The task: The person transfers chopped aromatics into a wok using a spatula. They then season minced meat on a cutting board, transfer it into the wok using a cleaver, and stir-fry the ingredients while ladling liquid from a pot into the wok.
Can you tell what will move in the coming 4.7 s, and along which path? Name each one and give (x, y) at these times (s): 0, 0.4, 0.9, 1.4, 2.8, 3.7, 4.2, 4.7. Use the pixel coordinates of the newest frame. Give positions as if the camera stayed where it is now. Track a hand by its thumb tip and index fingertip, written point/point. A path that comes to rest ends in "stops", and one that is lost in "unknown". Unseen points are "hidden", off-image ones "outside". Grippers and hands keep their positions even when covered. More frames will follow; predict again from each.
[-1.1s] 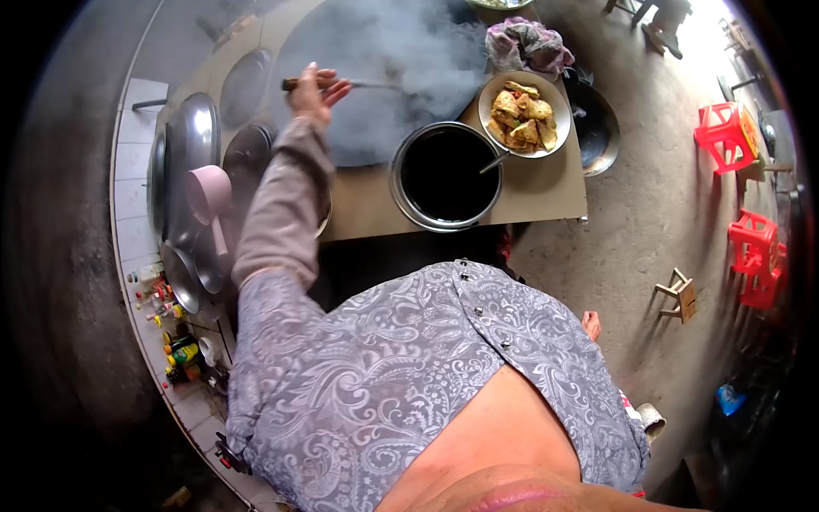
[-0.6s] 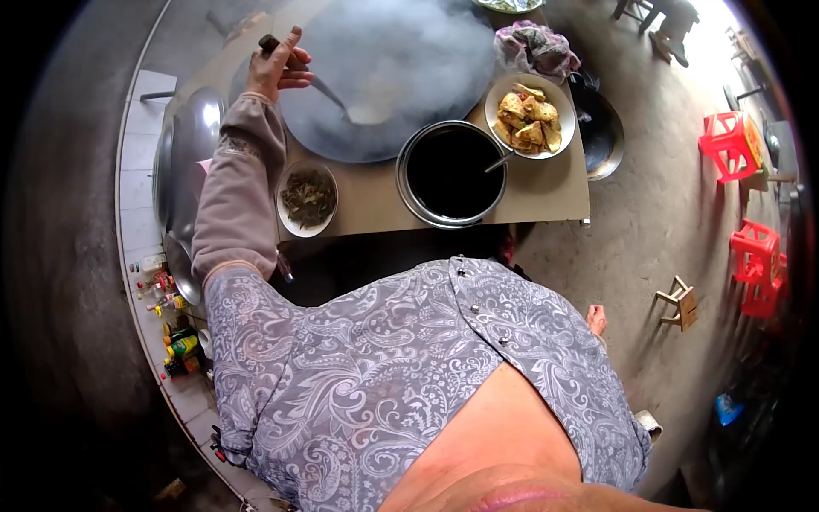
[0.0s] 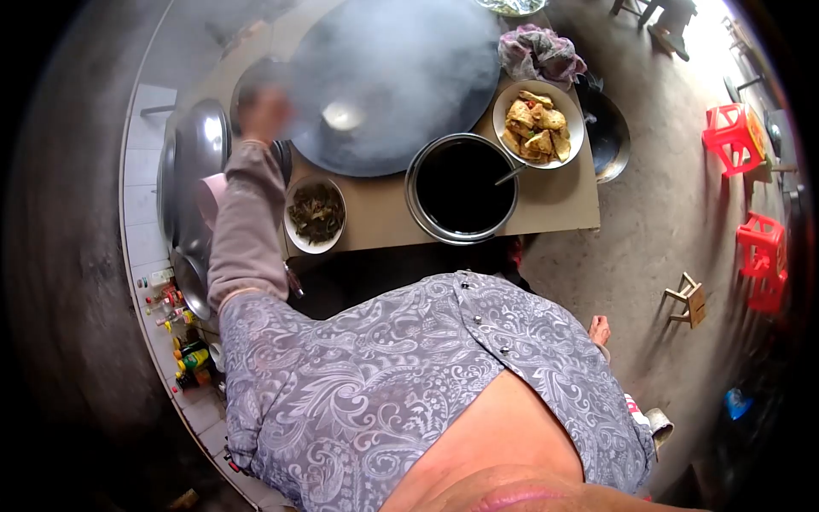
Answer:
metal spatula with dark handle: (311, 110) (390, 48) (331, 127) (365, 106) (347, 43) (349, 82) (343, 84) (350, 61)
left hand: (282, 85)/(287, 87) (380, 78)/(389, 76) (292, 62)/(297, 74) (311, 77)/(329, 88) (334, 44)/(338, 40) (313, 55)/(321, 62) (308, 64)/(317, 74) (314, 46)/(324, 51)

